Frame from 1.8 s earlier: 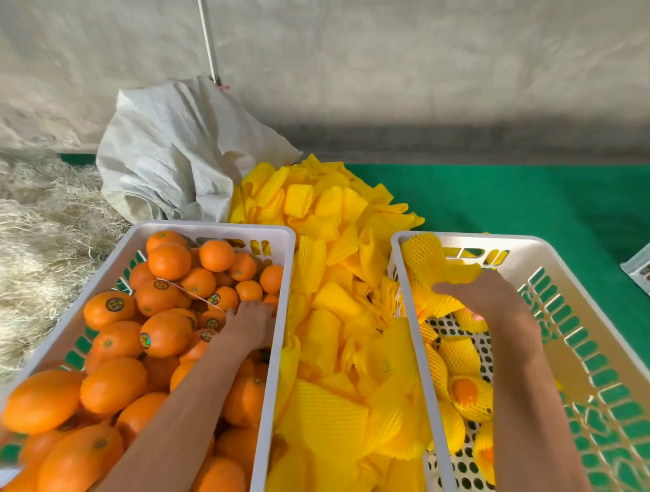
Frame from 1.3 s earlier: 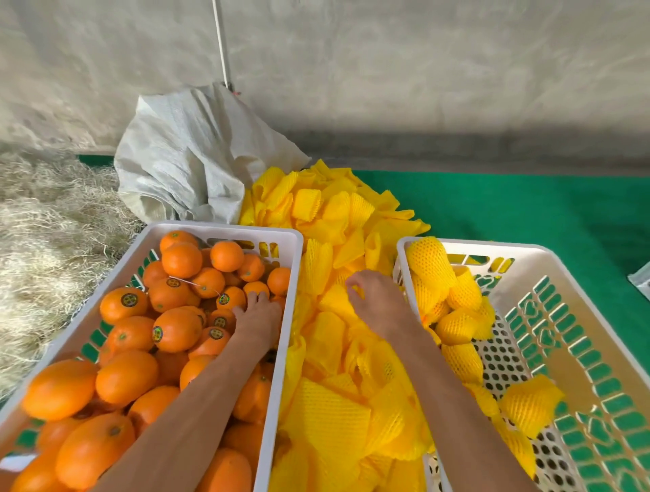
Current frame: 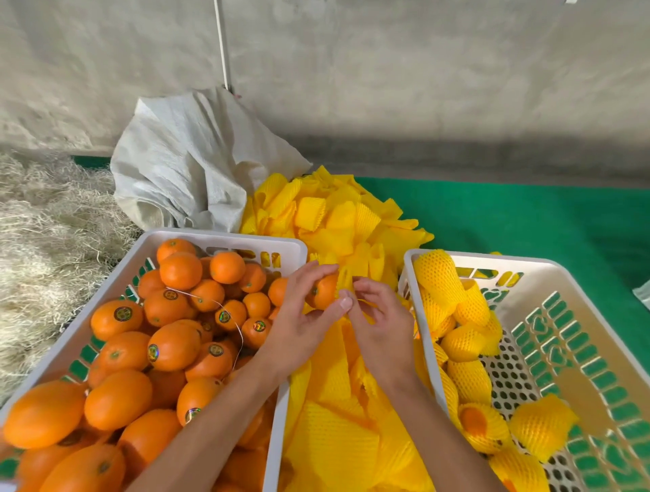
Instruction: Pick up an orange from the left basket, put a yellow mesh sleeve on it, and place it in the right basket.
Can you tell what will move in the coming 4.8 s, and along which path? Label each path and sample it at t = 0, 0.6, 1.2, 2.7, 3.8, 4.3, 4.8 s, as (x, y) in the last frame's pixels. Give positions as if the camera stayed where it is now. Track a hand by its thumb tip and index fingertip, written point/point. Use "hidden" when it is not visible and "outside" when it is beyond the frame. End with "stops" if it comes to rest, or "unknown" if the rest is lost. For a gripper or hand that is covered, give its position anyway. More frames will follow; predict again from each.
orange: (323, 290) (309, 287) (297, 280) (325, 293) (338, 288) (327, 274) (365, 284)
yellow mesh sleeve: (346, 282) (351, 285) (372, 283) (330, 288) (330, 291) (326, 274) (361, 284)
left hand: (344, 297)/(335, 265) (329, 289)/(317, 268) (295, 274)/(300, 258) (340, 284)/(308, 304) (347, 300)/(321, 293) (320, 286)/(316, 285) (333, 299)/(345, 309)
right hand: (350, 290)/(355, 278) (368, 288)/(359, 278) (398, 275)/(384, 265) (350, 288)/(349, 269) (356, 297)/(361, 268) (370, 281)/(365, 264) (348, 295)/(383, 255)

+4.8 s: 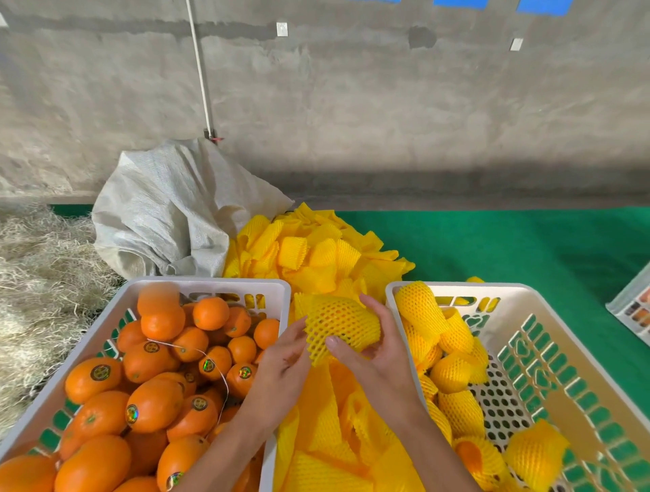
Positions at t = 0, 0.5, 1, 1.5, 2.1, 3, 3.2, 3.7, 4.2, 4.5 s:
orange: (345, 326) (443, 321) hidden hidden hidden hidden hidden hidden hidden hidden
yellow mesh sleeve: (341, 326) (441, 319) hidden hidden hidden hidden hidden hidden hidden hidden
orange: hidden hidden hidden (293, 332) (289, 348) (291, 381) (291, 341) (325, 341) (329, 345) (328, 350)
yellow mesh sleeve: hidden (318, 405) (318, 405) (340, 329) (316, 334) (332, 364) (340, 324) (348, 337) (339, 329) (337, 329)
left hand: (316, 343)/(329, 351) (268, 381)/(260, 351) (258, 378)/(247, 367) (305, 331)/(314, 310) (315, 343)/(296, 332) (311, 356)/(319, 356) (287, 325)/(311, 317) (337, 367)/(323, 345) (344, 362)/(330, 342) (331, 355)/(318, 321)
right hand: (329, 340)/(360, 296) (418, 325)/(462, 308) (304, 400)/(308, 357) (347, 329)/(362, 327) (320, 348)/(319, 326) (344, 318)/(313, 334) (364, 308)/(341, 302) (353, 315)/(352, 336) (335, 327)/(337, 319) (331, 330)/(334, 318)

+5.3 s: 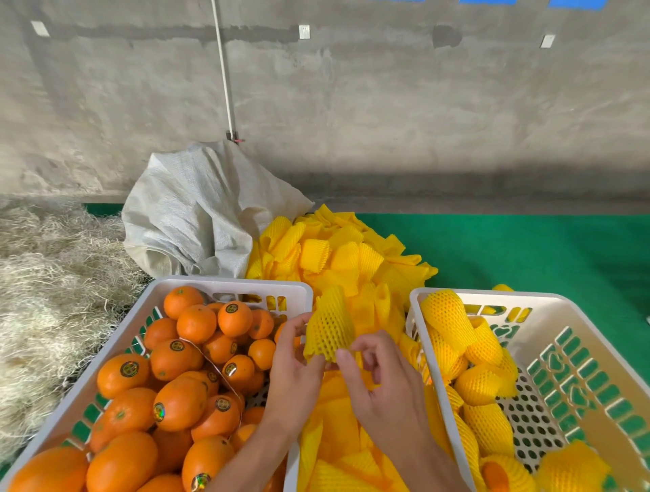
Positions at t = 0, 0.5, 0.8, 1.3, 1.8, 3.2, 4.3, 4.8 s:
orange: (329, 333) (408, 324) (457, 327) hidden hidden hidden hidden hidden
yellow mesh sleeve: (329, 325) (406, 317) (452, 320) (479, 388) stops
orange: hidden hidden hidden hidden hidden (305, 333) (311, 326) (313, 348)
left hand: (327, 350)/(322, 320) (320, 340)/(318, 315) (286, 371)/(275, 339) (281, 375)/(272, 339) (281, 375)/(275, 345) (336, 332)/(313, 315) (319, 321)/(333, 318) (314, 312)/(353, 326)
right hand: (341, 348)/(351, 345) (381, 334)/(430, 299) (438, 346)/(479, 321) (373, 372)/(377, 342) (380, 376)/(376, 365) (372, 334)/(358, 324) (378, 330)/(362, 319) (383, 323)/(361, 318)

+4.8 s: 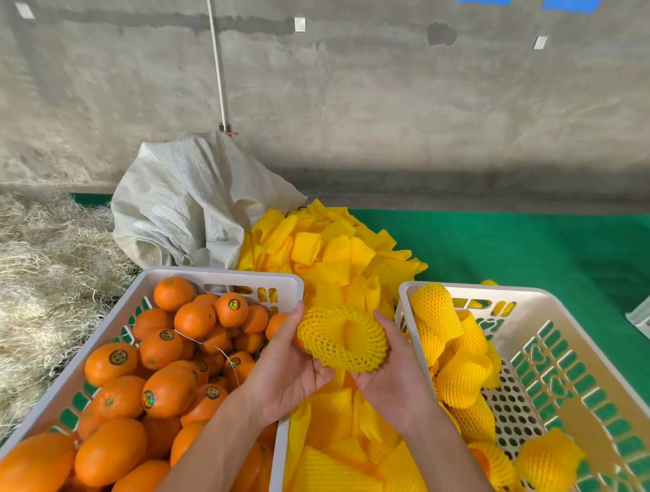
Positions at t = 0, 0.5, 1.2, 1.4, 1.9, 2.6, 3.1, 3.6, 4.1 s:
orange: (303, 338) (348, 331) (335, 339) (319, 334) (380, 315) hidden hidden hidden hidden
yellow mesh sleeve: (342, 337) (371, 320) (338, 325) (314, 328) (379, 312) (443, 325) (508, 481) stops
orange: hidden hidden hidden hidden hidden hidden hidden (276, 291) (314, 330)
left hand: (305, 303)/(342, 316) (352, 344)/(345, 317) (356, 345)/(327, 331) (320, 342)/(316, 334) (343, 355)/(365, 348) (269, 389)/(269, 362) (284, 352)/(275, 324) (298, 308)/(306, 283) (338, 329)/(335, 314)
right hand: (372, 313)/(351, 310) (394, 308)/(375, 305) (360, 320)/(356, 317) (325, 339)/(329, 336) (387, 307)/(401, 296) (417, 338)/(439, 318) (332, 364)/(345, 334) (359, 321)/(358, 319) (343, 334)/(353, 316)

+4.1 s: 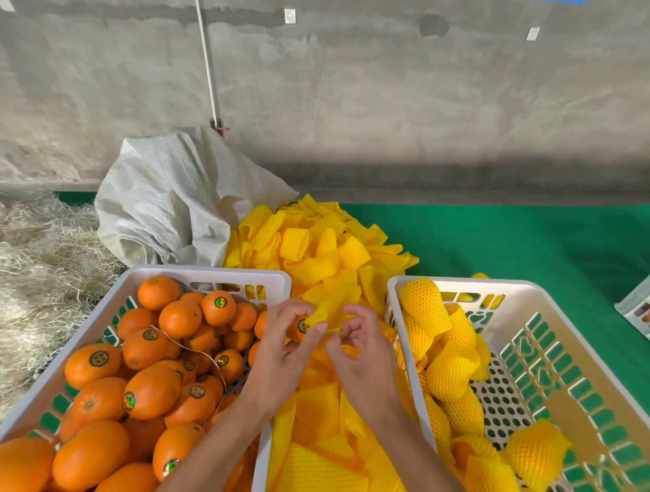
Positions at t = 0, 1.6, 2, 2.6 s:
orange: (299, 327) (308, 360) (307, 363) (343, 345)
yellow mesh sleeve: (333, 298) (341, 343) (342, 348) (356, 361)
left hand: (323, 326)/(320, 310) (309, 341)/(327, 326) (311, 345)/(309, 353) (346, 359)/(339, 333)
right hand: (328, 331)/(338, 312) (349, 312)/(343, 308) (351, 315)/(335, 315) (357, 308)/(350, 341)

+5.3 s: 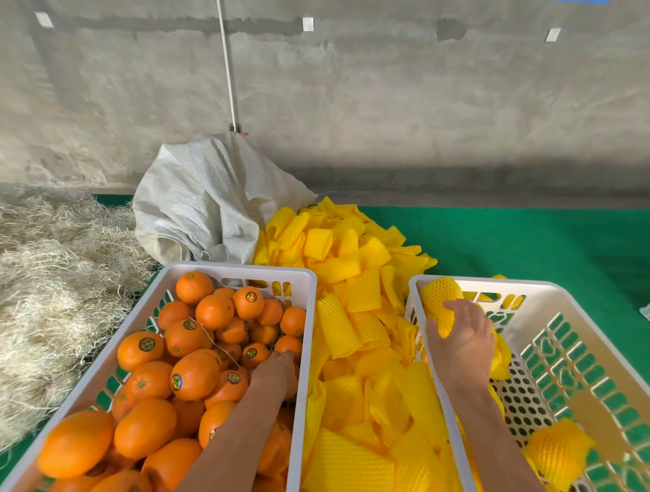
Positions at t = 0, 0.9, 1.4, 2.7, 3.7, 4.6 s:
yellow mesh sleeve: (443, 306) (485, 404) stops
orange: hidden (284, 322) (355, 307) (336, 318) (361, 309) (365, 317)
yellow mesh sleeve: hidden (369, 338) (368, 336) (352, 309) (365, 306) (365, 317)
left hand: (296, 371)/(288, 355) (296, 318)/(270, 316) (347, 307)/(352, 301) (344, 302)/(320, 323) (346, 318)/(347, 305) (333, 307)/(345, 309)
right hand: (431, 323)/(447, 309) (357, 327)/(355, 327) (375, 314)/(374, 305) (371, 309)/(369, 310) (399, 298)/(390, 287) (389, 315)/(377, 304)

